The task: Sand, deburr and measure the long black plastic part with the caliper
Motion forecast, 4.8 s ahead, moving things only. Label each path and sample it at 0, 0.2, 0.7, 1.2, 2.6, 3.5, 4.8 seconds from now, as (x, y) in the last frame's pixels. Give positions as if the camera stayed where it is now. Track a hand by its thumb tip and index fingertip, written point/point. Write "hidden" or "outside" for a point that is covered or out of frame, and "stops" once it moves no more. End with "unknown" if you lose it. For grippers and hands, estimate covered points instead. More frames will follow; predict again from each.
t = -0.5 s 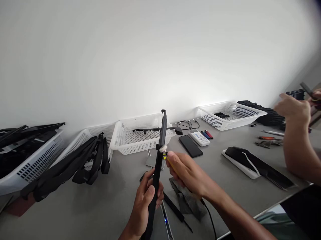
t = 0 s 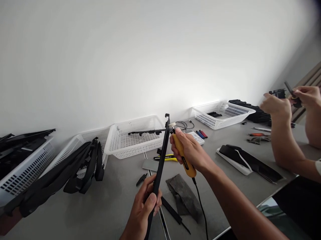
long black plastic part: (160, 172) (161, 172) (151, 172) (148, 172) (162, 173) (139, 174) (139, 183)
yellow rotary tool: (184, 155) (185, 155) (169, 183) (166, 211) (190, 155) (181, 220) (181, 183)
left hand: (153, 187)/(161, 178) (153, 187)/(161, 178) (144, 185)/(152, 174) (138, 185)/(149, 176) (155, 192)/(160, 178) (136, 178)/(142, 171) (138, 173)/(142, 177)
right hand: (174, 127)/(172, 144) (176, 127)/(173, 144) (160, 165)/(162, 188) (153, 195)/(165, 218) (180, 127)/(177, 144) (168, 203)/(165, 194) (182, 204)/(174, 189)

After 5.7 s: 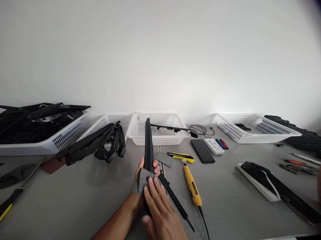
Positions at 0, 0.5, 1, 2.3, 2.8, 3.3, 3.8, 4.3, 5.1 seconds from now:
long black plastic part: (149, 163) (149, 155) (148, 148) (158, 187) (159, 183) (160, 183) (155, 173) (154, 176) (146, 176)
gray sandpaper sheet: (144, 180) (145, 124) (137, 157) (181, 169) (179, 164) (186, 172) (169, 188) (185, 229) (167, 215)
right hand: (141, 217)/(139, 189) (141, 141)/(147, 127) (142, 190)/(140, 168) (167, 160)/(160, 162) (166, 156)/(162, 154) (170, 167)/(162, 166) (159, 189)/(147, 188) (170, 219)/(161, 220) (161, 217)/(153, 221)

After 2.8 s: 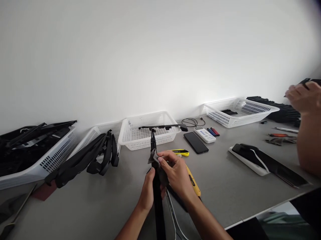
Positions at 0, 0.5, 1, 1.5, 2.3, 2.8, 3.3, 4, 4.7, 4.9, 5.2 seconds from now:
long black plastic part: (156, 185) (157, 185) (151, 176) (151, 180) (143, 181) (138, 181) (138, 181) (145, 173) (158, 168) (156, 168) (154, 167)
gray sandpaper sheet: (159, 167) (154, 172) (149, 192) (167, 226) (157, 217) (169, 198) (193, 205) stops
black caliper: (167, 188) (167, 188) (167, 188) (167, 188) (167, 188) (167, 188) (164, 183) (162, 156) (154, 163) stops
left hand: (153, 166)/(161, 189) (160, 169)/(161, 189) (147, 160)/(154, 159) (146, 160)/(155, 161) unknown
right hand: (158, 158)/(155, 156) (164, 167)/(155, 168) (157, 192)/(145, 193) (172, 218)/(163, 222) (164, 219)/(156, 224) (177, 197)/(168, 203) (171, 191)/(166, 183) (163, 160)/(164, 159) (163, 164)/(160, 159) (161, 169)/(158, 162) (161, 167)/(158, 160)

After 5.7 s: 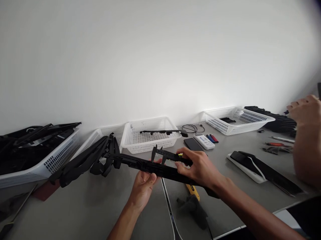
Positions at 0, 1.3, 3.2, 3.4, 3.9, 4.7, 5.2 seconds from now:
long black plastic part: (160, 171) (152, 164) (163, 133) (161, 133) (165, 133) (162, 133) (159, 131)
black caliper: (171, 156) (188, 163) (188, 175) stops
left hand: (154, 172)/(154, 161) (139, 164)/(139, 155) (153, 127)/(151, 127) (155, 132)/(152, 130) (168, 134)/(167, 132) (165, 137)/(164, 134) (163, 136)/(161, 134)
right hand: (177, 163)/(174, 158) (187, 168)/(193, 166) (187, 180)/(190, 183) stops

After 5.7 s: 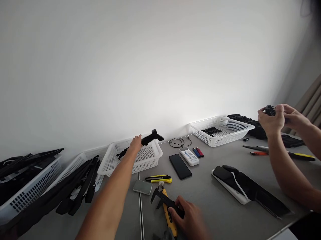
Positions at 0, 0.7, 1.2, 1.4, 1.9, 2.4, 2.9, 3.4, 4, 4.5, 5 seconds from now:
long black plastic part: (142, 141) (142, 143) (145, 138) (138, 144) (133, 149) (139, 157) (148, 158) (142, 155) (144, 159) stops
long black plastic part: (144, 143) (145, 146) (146, 142) (137, 148) (131, 152) (146, 153) (157, 152) (158, 157) (148, 156) stops
long black plastic part: hidden hidden hidden hidden hidden hidden hidden hidden (77, 194) (79, 176) outside
left hand: (145, 145)/(143, 141) (142, 149)/(140, 146) (147, 143)/(146, 139) (154, 141)/(152, 137) (154, 146)/(154, 142) (148, 154)/(148, 151) (157, 159)/(158, 155) (150, 167)/(161, 153) (94, 182)/(93, 177) (74, 179)/(80, 165) outside

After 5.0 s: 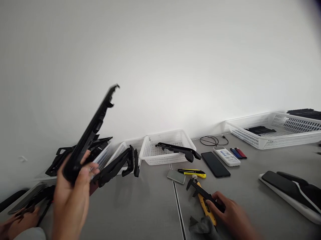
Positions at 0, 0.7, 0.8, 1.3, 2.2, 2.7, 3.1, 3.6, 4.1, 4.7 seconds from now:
black caliper: (204, 193) (187, 199) (182, 196) (175, 190) (174, 186) (173, 188) (181, 168) (173, 166) (176, 159) (177, 133)
long black plastic part: (92, 132) (159, 174) (158, 174) (163, 175) (161, 176) (162, 176) (163, 173) (164, 175) (166, 176) (167, 176)
left hand: (92, 163)/(88, 154) (164, 214)/(173, 211) (166, 215)/(174, 211) (168, 214)/(176, 211) (168, 215)/(176, 212) (167, 214)/(175, 211) (168, 216)/(177, 213) (169, 218)/(177, 213) stops
right hand: (206, 199)/(212, 205) (194, 207)/(197, 206) (189, 201)/(191, 201) (181, 192)/(183, 192) (182, 188)/(180, 184) (179, 191)/(177, 183) (185, 173)/(183, 168) (179, 170)/(177, 163) (183, 162)/(181, 156) (183, 137)/(179, 131)

